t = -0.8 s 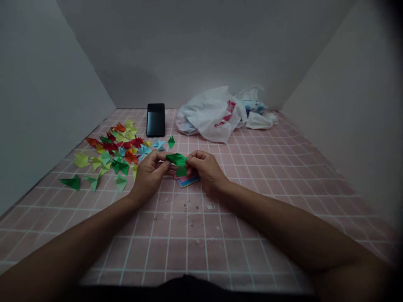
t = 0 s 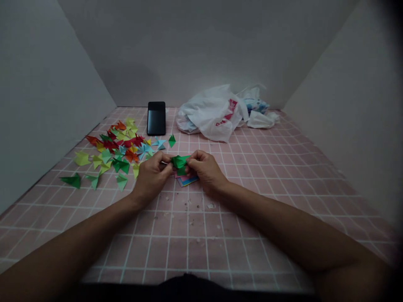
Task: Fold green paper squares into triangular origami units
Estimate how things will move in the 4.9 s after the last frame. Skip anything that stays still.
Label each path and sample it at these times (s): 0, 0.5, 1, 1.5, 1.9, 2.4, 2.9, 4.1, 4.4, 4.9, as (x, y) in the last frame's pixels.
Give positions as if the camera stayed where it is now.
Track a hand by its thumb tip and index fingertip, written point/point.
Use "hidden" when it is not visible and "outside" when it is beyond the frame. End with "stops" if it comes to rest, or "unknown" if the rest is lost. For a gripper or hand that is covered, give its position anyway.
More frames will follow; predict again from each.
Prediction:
green folded origami paper: (180, 162) (180, 162) (177, 161) (179, 163) (178, 165) (178, 169) (179, 170) (174, 163) (176, 163) (177, 163)
left hand: (172, 164)/(171, 165) (174, 165)/(172, 166) (173, 160)/(168, 158) (179, 165)/(171, 155) (178, 163)/(174, 161) (178, 165)/(175, 161) (179, 164)/(177, 164) (171, 159)/(166, 160) (173, 163)/(167, 166) (178, 169)/(169, 159)
right hand: (185, 162)/(190, 161) (184, 165)/(188, 160) (181, 162)/(186, 161) (179, 164)/(186, 164) (179, 160)/(182, 167) (176, 163)/(182, 166) (177, 165)/(182, 167) (171, 170)/(180, 172) (175, 168)/(180, 170) (176, 170)/(180, 167)

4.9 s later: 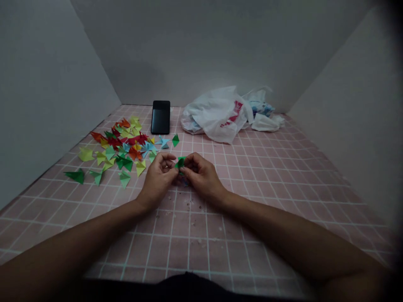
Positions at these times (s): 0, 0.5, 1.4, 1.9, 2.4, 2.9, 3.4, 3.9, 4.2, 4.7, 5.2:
green folded origami paper: (181, 163) (180, 164) (184, 166) (184, 169) stops
left hand: (181, 169)/(173, 159) (186, 170)/(179, 164) (186, 163)/(182, 164) (188, 169)/(182, 166) (188, 162)/(184, 169) (187, 167)/(184, 167) (187, 169)/(184, 168) (188, 169)/(184, 169) (188, 163)/(185, 170) (188, 165)/(185, 170) (186, 167)/(184, 173)

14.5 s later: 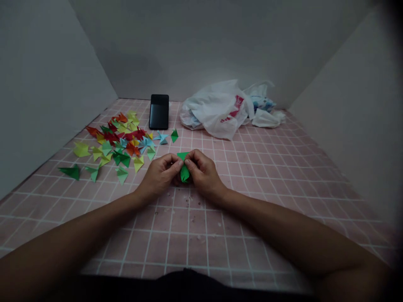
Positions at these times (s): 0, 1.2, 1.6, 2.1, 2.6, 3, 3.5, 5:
green folded origami paper: (184, 173) (186, 171) (186, 199) (188, 200) (180, 166) (184, 164) (184, 165) (185, 169)
left hand: (187, 162)/(182, 167) (187, 164)/(181, 166) (187, 164)/(182, 167) (177, 198)/(171, 202) (178, 166)/(174, 168) (181, 158)/(179, 162) (182, 161)/(180, 161) (183, 161)/(180, 166)
right hand: (185, 161)/(188, 165) (184, 160)/(186, 165) (181, 158)/(187, 166) (188, 154)/(190, 161) (179, 167)/(180, 168) (181, 160)/(186, 164) (180, 160)/(187, 166) (180, 162)/(185, 169)

